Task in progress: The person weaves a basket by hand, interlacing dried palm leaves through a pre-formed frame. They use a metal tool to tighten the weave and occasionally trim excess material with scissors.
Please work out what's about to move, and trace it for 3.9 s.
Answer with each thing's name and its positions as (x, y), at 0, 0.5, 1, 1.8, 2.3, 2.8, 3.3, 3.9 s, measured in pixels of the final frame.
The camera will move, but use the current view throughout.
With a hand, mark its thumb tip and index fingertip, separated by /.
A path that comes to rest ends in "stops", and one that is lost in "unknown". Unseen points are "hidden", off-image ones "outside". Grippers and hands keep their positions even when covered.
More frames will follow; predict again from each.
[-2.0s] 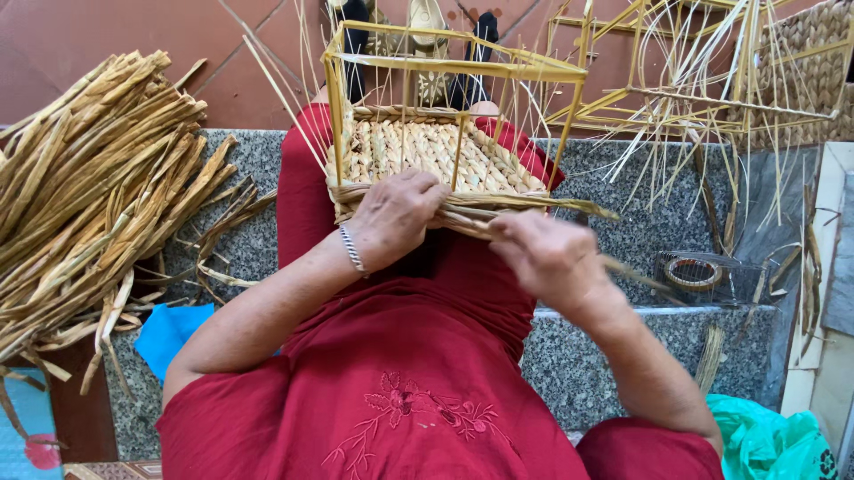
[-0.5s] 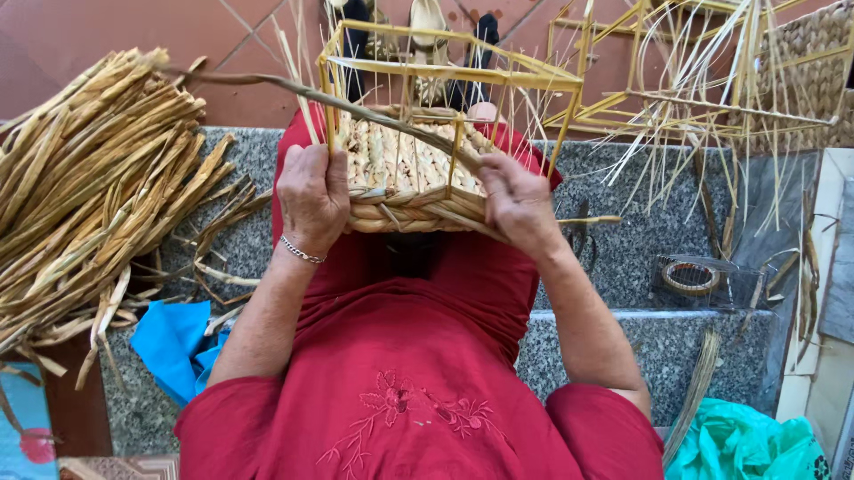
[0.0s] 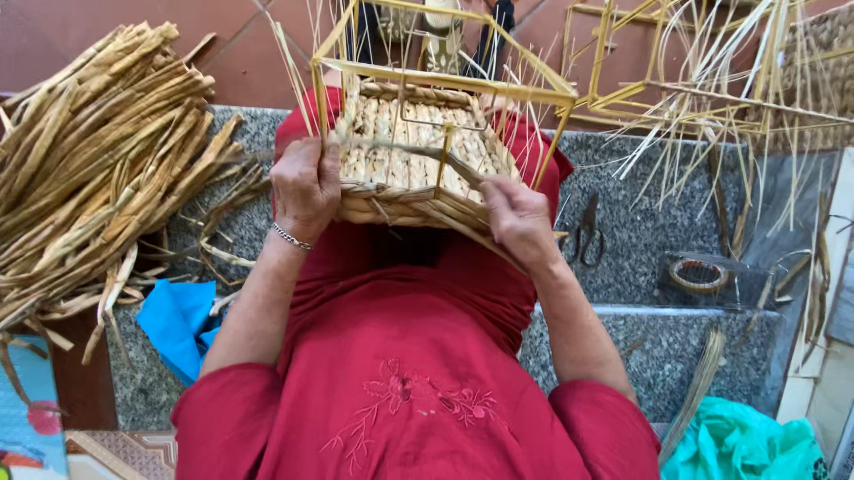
dried palm leaf strand: (420, 151) (438, 152) (574, 205) (586, 201) (546, 202) (514, 223) (519, 214) (503, 241)
left hand: (333, 154)/(325, 164) (341, 138)/(330, 150) (441, 166)/(435, 158) (464, 229)/(462, 203) (450, 216)/(453, 210) (465, 187)/(462, 161) (460, 197)/(478, 179) (479, 206)/(492, 179)
right hand: (493, 196)/(484, 197) (547, 202)/(531, 207) (544, 223)/(554, 223) (487, 200)/(501, 194) (480, 195)/(500, 187) (476, 234)/(504, 210) (523, 220)/(534, 212) (529, 199)/(534, 199)

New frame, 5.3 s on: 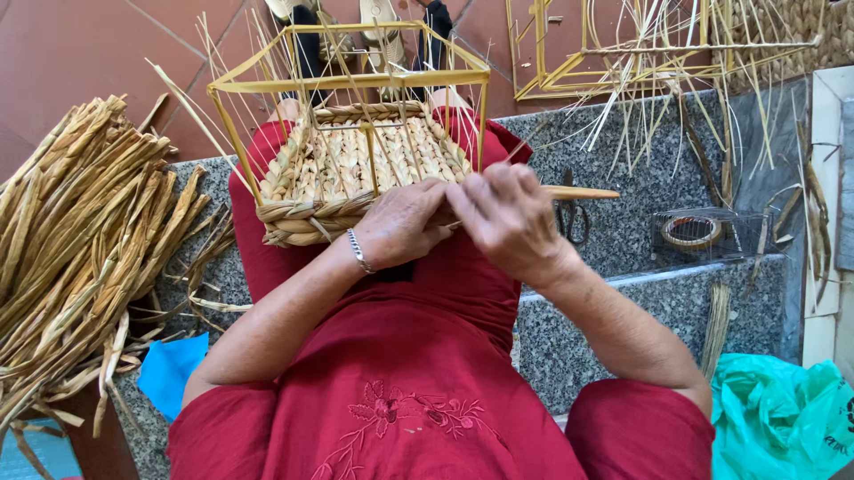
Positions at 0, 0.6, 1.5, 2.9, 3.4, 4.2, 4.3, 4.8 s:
woven basket with yellow frame: (363, 147) (361, 145) (392, 177) (376, 159) (385, 155) stops
dried palm leaf strand: (540, 193) (472, 196) hidden hidden hidden hidden hidden hidden
dried palm leaf strand: hidden hidden (118, 285) (616, 262) (514, 210) (516, 225) (553, 212) (510, 109)
left hand: (451, 231)/(453, 198) (442, 211)/(449, 201) (159, 231)/(156, 226) (457, 215)/(459, 185) (466, 229)/(466, 226) (478, 193)/(487, 169) (493, 219)/(487, 184) (483, 184)/(478, 172)
right hand: (466, 205)/(463, 185) (463, 192)/(488, 187) (524, 210)/(525, 210) outside (489, 213)/(501, 203) (529, 231)/(532, 220) (544, 214)/(546, 203) (505, 164)/(498, 152)

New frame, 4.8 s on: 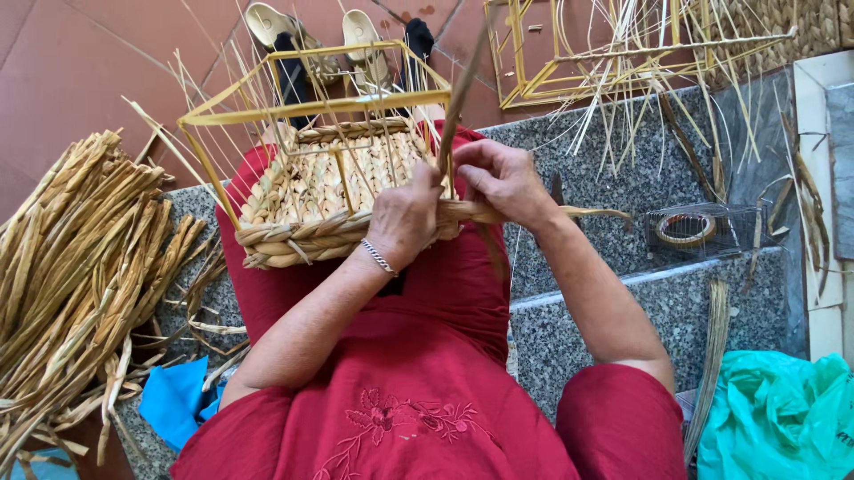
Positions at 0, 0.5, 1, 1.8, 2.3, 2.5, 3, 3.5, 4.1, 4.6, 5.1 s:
woven basket with yellow frame: (336, 163) (338, 159) (341, 157) (323, 159) (298, 151) (283, 163) (373, 139) (370, 173) (388, 168) (379, 172) (368, 176)
dried palm leaf strand: (456, 113) (491, 186) (515, 167) (576, 184) (333, 211) (314, 233) (361, 205) (374, 256) (389, 231) (388, 237) hidden
left hand: (441, 187)/(434, 175) (463, 190)/(443, 191) (454, 196)/(445, 195) (459, 179)/(434, 195) (163, 190)/(173, 208) (140, 217)/(150, 231) (246, 185)/(247, 197) (258, 233)/(260, 240) (277, 212)/(271, 212) (275, 224)/(267, 210) (308, 212)/(300, 215)
right hand: (456, 166)/(449, 155) (506, 153)/(495, 168) (526, 195)/(527, 192) (472, 179)/(476, 184) (460, 137)/(465, 131) (445, 121)/(438, 112) (527, 129)/(533, 100) (518, 183)/(543, 158) (528, 166)/(563, 138) (543, 144)/(561, 122) (331, 240)/(328, 220)

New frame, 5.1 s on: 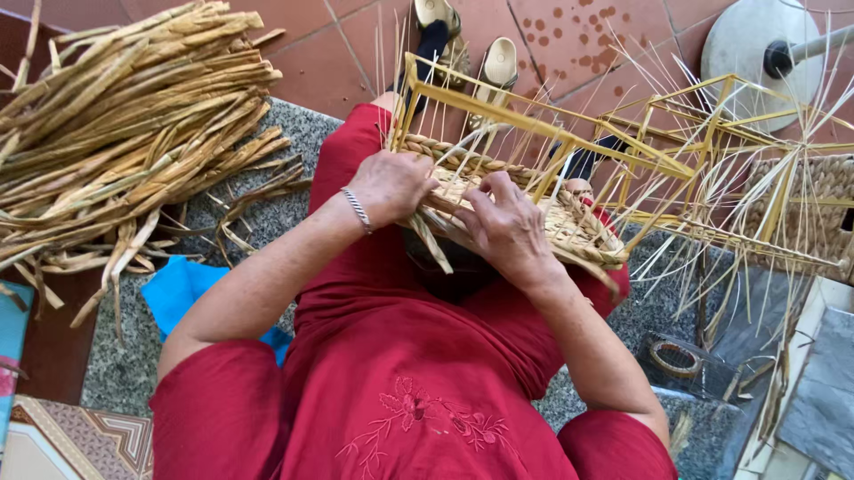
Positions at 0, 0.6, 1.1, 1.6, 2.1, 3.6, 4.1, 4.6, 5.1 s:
left hand: (437, 179)/(423, 177) (429, 217)/(423, 197) (419, 197)/(417, 187) (423, 183)/(418, 159) (450, 189)/(454, 182) (455, 195)/(455, 158) (451, 199)/(461, 191) (471, 215)/(468, 200) (464, 204)/(461, 199)
right hand: (458, 215)/(468, 198) (451, 185)/(464, 185) (459, 204)/(478, 192) (462, 225)/(476, 229) (453, 236)/(455, 212) (471, 225)/(477, 219) (487, 251)/(503, 240) (511, 213)/(516, 214) (485, 215)/(508, 219)

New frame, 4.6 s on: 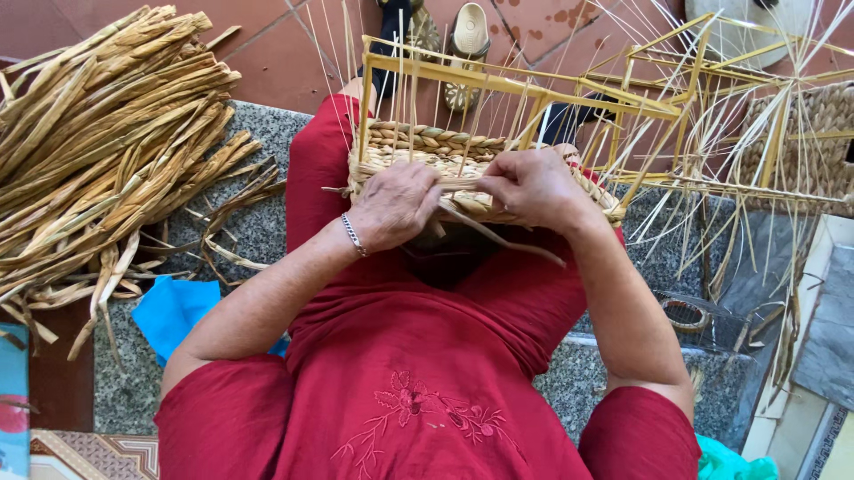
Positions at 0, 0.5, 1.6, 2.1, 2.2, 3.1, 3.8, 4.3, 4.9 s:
left hand: (440, 196)/(436, 180) (432, 185)/(428, 180) (455, 211)/(462, 182) (462, 221)/(453, 193) (462, 212)/(453, 191) (447, 201)/(447, 189) (447, 188)/(448, 176) (443, 216)/(441, 211) (452, 182)/(447, 169)
right hand: (480, 188)/(486, 189) (456, 194)/(480, 194) (465, 201)/(465, 188) (461, 204)/(469, 208) (467, 203)/(465, 205) (475, 207)/(484, 205) (469, 211)/(471, 224) (454, 198)/(465, 197) (450, 204)/(466, 204)

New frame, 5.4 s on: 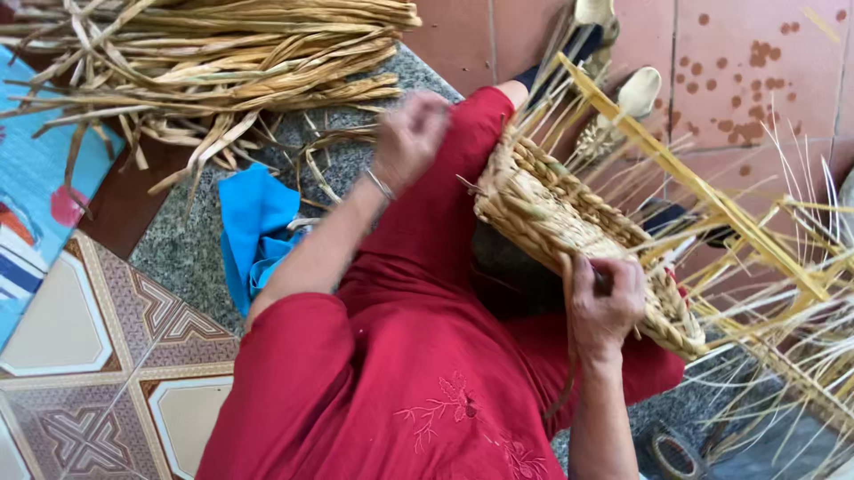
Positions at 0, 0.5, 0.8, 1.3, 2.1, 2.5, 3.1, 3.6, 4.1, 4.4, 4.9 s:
woven basket with yellow frame: (600, 220) (596, 215) (607, 211) (660, 236) (671, 244) (665, 244) (665, 247) (656, 244) (642, 240) (656, 244) (659, 244)
dried palm leaf strand: hidden (286, 113) (426, 153) (701, 381) (620, 281) (601, 284) (625, 281) (635, 273) (665, 339) (685, 339) (744, 350)
left hand: (440, 116)/(440, 111) (358, 111)/(360, 101) (414, 163)/(420, 134) (572, 243)/(586, 223) (578, 270)/(581, 266) (598, 237)/(620, 215) (575, 261)/(605, 262) (610, 265)/(619, 252) (595, 255)/(599, 249) (610, 237)/(647, 218) (596, 277)/(626, 259)
right hand: (579, 257)/(592, 265) (582, 269)/(599, 260) (568, 264)/(581, 262) outside (609, 262)/(630, 270) (614, 276)/(635, 274) (676, 278)/(677, 278) (652, 277)/(656, 281) (608, 273)/(626, 290) (632, 307)/(657, 309) (669, 307)/(682, 312)

